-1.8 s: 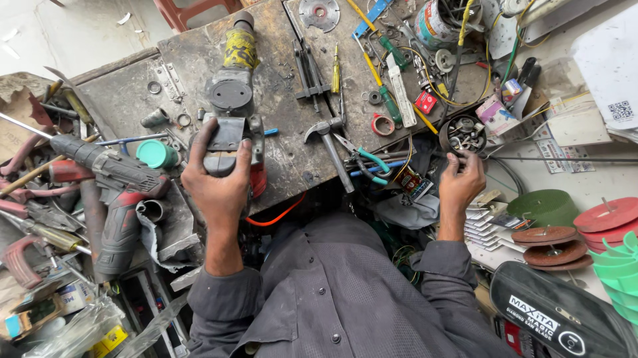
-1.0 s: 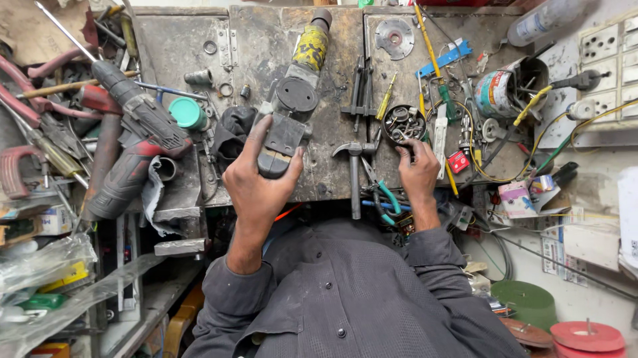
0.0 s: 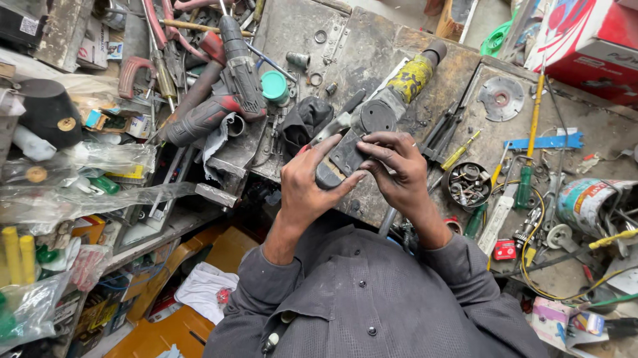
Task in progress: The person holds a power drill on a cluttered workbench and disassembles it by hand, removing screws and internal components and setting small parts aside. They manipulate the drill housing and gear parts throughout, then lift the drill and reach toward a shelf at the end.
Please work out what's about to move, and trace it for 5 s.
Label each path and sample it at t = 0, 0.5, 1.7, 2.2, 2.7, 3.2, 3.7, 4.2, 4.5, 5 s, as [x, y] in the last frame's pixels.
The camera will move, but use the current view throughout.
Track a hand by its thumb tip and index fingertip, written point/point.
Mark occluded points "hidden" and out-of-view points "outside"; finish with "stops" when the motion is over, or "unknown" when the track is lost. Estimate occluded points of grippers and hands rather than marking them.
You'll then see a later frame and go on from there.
small metal screw: hidden hidden hidden hidden hidden hidden hidden hidden [463, 187] [362, 153]
right hand: [362, 163]/[359, 143] [360, 166]/[359, 147] [427, 171]/[436, 151] [484, 198]/[487, 193] [463, 193]/[463, 185] [464, 193]/[463, 185] [468, 193]/[465, 183] [472, 196]/[478, 190] [464, 193]/[472, 176] [374, 158]/[374, 147]

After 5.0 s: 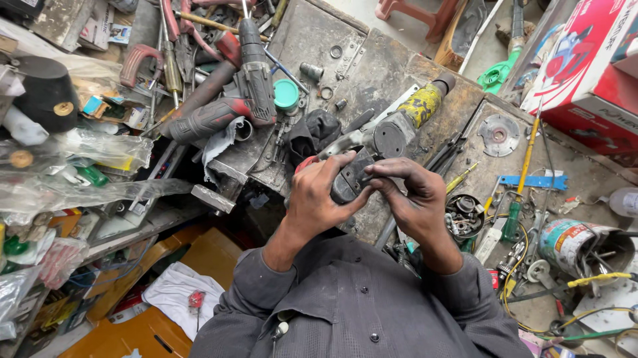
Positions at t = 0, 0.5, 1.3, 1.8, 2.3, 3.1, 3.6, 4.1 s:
right hand: [376, 181]/[377, 170] [369, 181]/[359, 169] [384, 169]/[383, 159] [354, 181]/[369, 173] [347, 174]/[366, 173] [351, 172]/[368, 173] [420, 202]/[422, 207] [486, 243]/[489, 239]

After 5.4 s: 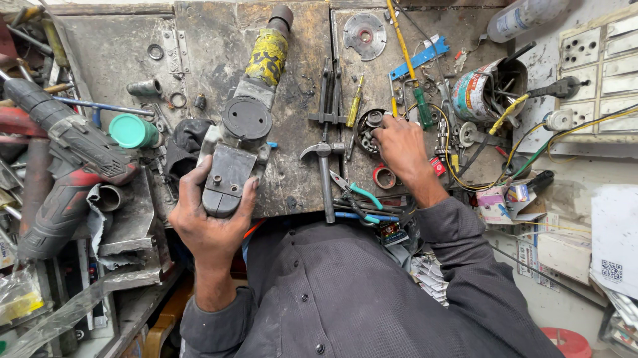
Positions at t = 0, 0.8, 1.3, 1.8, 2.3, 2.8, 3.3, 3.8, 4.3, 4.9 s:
small metal screw: hidden [375, 135] [390, 143] [392, 139] [387, 132] [303, 158] [243, 176] [247, 179] [241, 178] [248, 178]
left hand: [252, 179]/[210, 159] [256, 176]/[213, 155] [256, 177]/[212, 155] [257, 178]/[213, 156] [256, 175]/[213, 154] [261, 171]/[218, 151] [264, 175]/[219, 145] [269, 177]/[225, 148] [262, 180]/[224, 150] [261, 179]/[220, 151]
right hand: [372, 142]/[375, 136] [369, 136]/[375, 129] [394, 141]/[393, 130] [397, 139]/[389, 128] [389, 132]/[385, 121] [314, 161]/[312, 147] [259, 172]/[246, 164] [257, 178]/[258, 168] [243, 184]/[257, 166] [246, 191]/[264, 166]

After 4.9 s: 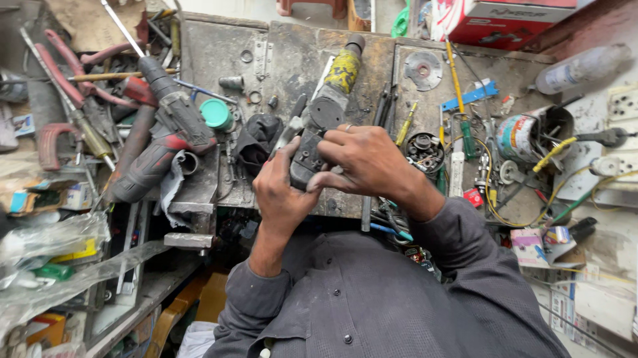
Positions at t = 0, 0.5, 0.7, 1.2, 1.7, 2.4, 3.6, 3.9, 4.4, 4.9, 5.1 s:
metal hex key: hidden hidden hidden hidden hidden [462, 113] [322, 145] [319, 144] [315, 142] [311, 139] [309, 138]
left hand: [324, 171]/[297, 140] [328, 167]/[299, 137] [329, 169]/[299, 138] [321, 168]/[296, 137] [322, 164]/[292, 136] [324, 162]/[296, 136] [333, 162]/[303, 134] [333, 161]/[303, 133] [334, 164]/[305, 137] [332, 163]/[304, 142] [329, 158]/[297, 135]
right hand: [313, 177]/[332, 159] [320, 163]/[332, 152] [312, 166]/[332, 157] [310, 170]/[329, 158] [382, 125]/[389, 124] [449, 125]/[454, 107] [327, 142]/[320, 134] [329, 144]/[320, 134] [315, 178]/[287, 145] [313, 176]/[289, 133] [317, 140]/[308, 95]

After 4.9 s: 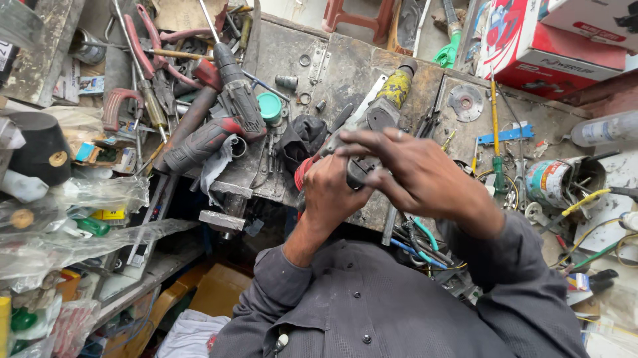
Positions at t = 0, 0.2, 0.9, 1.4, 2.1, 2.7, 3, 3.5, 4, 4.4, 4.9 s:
metal hex key: [368, 145] [368, 144] [357, 144] [370, 145] [346, 139] [375, 142] [375, 153] [381, 154] [366, 126] hidden hidden
left hand: [377, 172]/[353, 148] [376, 167]/[349, 140] [375, 166]/[350, 140] [373, 167]/[346, 137] [376, 171]/[353, 143] [372, 165]/[348, 137] [376, 168]/[350, 139] [379, 172]/[363, 142] [376, 170]/[361, 142] [371, 178]/[361, 152] [380, 183]/[371, 157]
right hand: [372, 178]/[357, 135] [376, 146]/[374, 104] [370, 147]/[358, 107] [401, 189]/[374, 159] [329, 102]/[323, 101] [380, 141]/[392, 142] [385, 172]/[402, 191] [399, 170]/[397, 170] [371, 118]/[366, 103] [337, 212]/[330, 190] [374, 180]/[349, 144]

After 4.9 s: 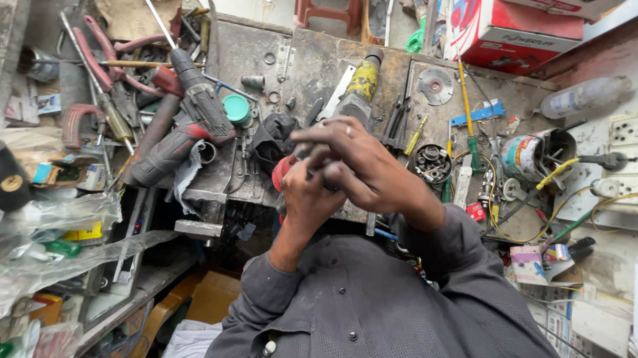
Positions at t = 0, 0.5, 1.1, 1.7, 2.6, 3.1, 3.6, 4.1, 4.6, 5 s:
metal hex key: hidden hidden hidden [333, 145] [347, 138] [349, 121] [338, 150] [339, 152] [338, 152] [355, 171]
left hand: [351, 174]/[338, 149] [351, 169]/[337, 143] [352, 167]/[334, 144] [351, 169]/[335, 138] [349, 163]/[333, 136] [349, 165]/[332, 137] [342, 173]/[323, 137] [339, 172]/[318, 137] [338, 170]/[319, 135] [344, 163]/[318, 134]
right hand: [334, 172]/[307, 137] [356, 158]/[334, 118] [369, 166]/[325, 139] [373, 166]/[342, 131] [374, 136]/[361, 122] [354, 121]/[355, 120] [327, 161]/[331, 151] [318, 159]/[327, 150] [322, 160]/[322, 149] [347, 173]/[349, 165]

